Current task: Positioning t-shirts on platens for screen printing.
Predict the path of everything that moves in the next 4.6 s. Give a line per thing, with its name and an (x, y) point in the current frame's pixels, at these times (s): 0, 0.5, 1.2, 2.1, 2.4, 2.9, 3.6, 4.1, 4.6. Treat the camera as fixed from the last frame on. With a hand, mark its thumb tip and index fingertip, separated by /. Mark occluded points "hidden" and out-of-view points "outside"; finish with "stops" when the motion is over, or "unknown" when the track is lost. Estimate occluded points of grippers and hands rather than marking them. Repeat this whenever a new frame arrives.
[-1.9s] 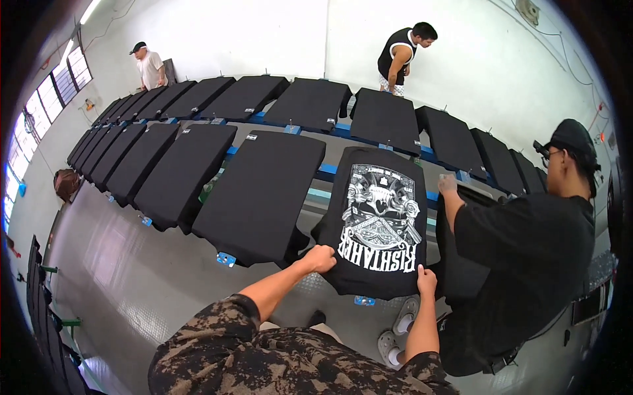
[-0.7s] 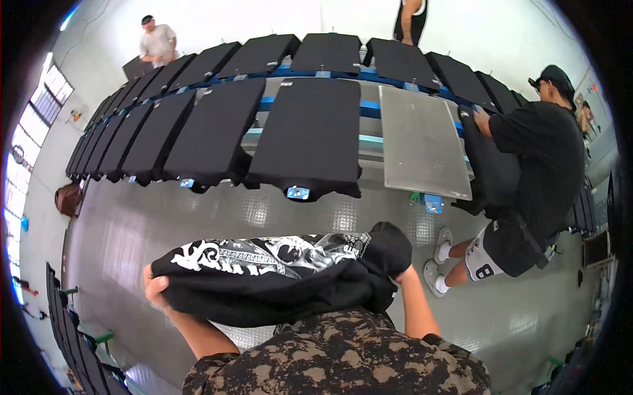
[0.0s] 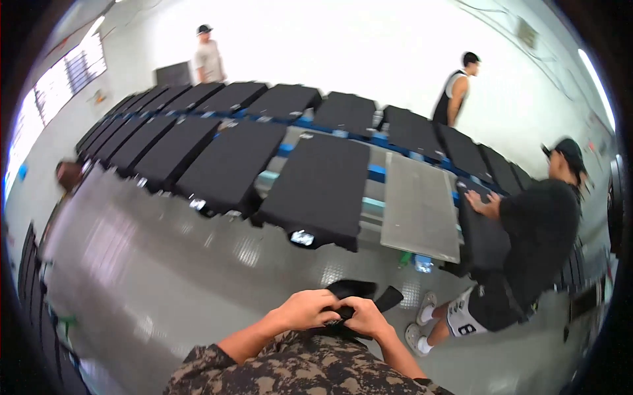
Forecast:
black t-shirt with white graphic print: (350, 300) (350, 316) (314, 294) (389, 276) (379, 284) (417, 268) (378, 292) (398, 291) (443, 277)
left hand: (335, 319)/(336, 306) (342, 309)/(348, 294) (295, 277)/(306, 268) (240, 223)/(232, 204) (265, 230)/(259, 218) (268, 198)/(265, 187) (284, 229)/(278, 223) (292, 233)/(283, 226) (333, 210)/(339, 196)
right hand: (342, 319)/(338, 304) (355, 304)/(356, 294) (358, 319)/(357, 314) (491, 274)/(493, 273) (510, 272)/(508, 268) (536, 260)/(530, 257) (445, 303)/(446, 297) (504, 265)/(500, 266) (542, 277)/(542, 272)

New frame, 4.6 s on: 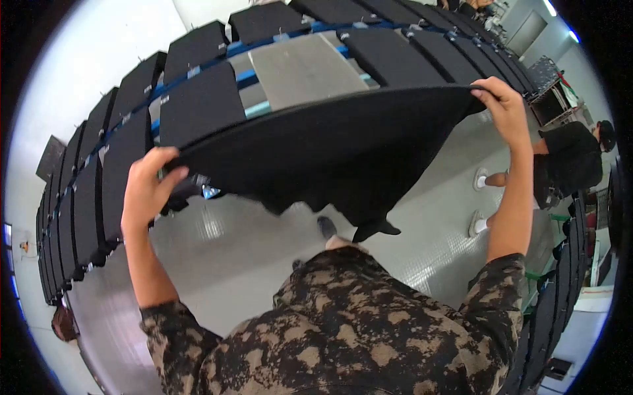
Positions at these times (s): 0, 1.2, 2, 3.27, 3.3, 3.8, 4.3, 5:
black t-shirt with white graphic print: (331, 153) (352, 154) (353, 171) (322, 112) (320, 111) (310, 110) (311, 102) (315, 102)
left hand: (181, 172)/(174, 156) (269, 186)/(257, 179) (279, 203)/(275, 200) (238, 77)/(239, 78) (237, 72)/(239, 73) (237, 79)/(238, 81) (265, 145)/(262, 146) (279, 164)/(283, 170)
right hand: (478, 92)/(475, 86) (424, 110)/(423, 107) (425, 145)/(421, 143) (353, 48)/(352, 48) (350, 44)/(349, 43) (335, 52)/(336, 49) (372, 108)/(372, 107) (383, 128)/(386, 132)

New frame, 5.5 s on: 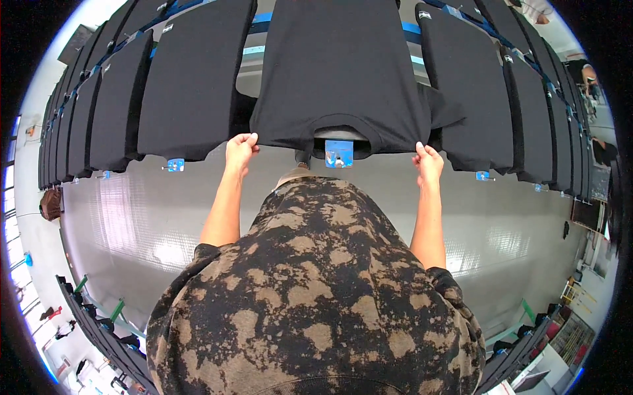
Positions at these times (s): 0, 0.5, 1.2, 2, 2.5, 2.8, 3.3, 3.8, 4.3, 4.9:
black t-shirt with white graphic print: (338, 71) (336, 79) (337, 82) (330, 89) (328, 86) (330, 85) (341, 81) stops
left hand: (256, 133)/(257, 138) (252, 150)/(252, 153) (258, 155)/(258, 158) (256, 159)/(252, 160) (254, 158)/(246, 156) (256, 157)/(245, 144) (247, 151)/(244, 147) (242, 157)/(241, 152) (251, 155)/(248, 151) (252, 157)/(249, 152)
right hand: (418, 143)/(418, 146) (420, 157)/(420, 161) (407, 164)/(407, 169) (411, 169)/(416, 159) (416, 159)/(421, 161) (413, 164)/(417, 148) (411, 164)/(422, 148) (423, 168)/(439, 152) (413, 170)/(426, 157) (412, 172)/(421, 162)

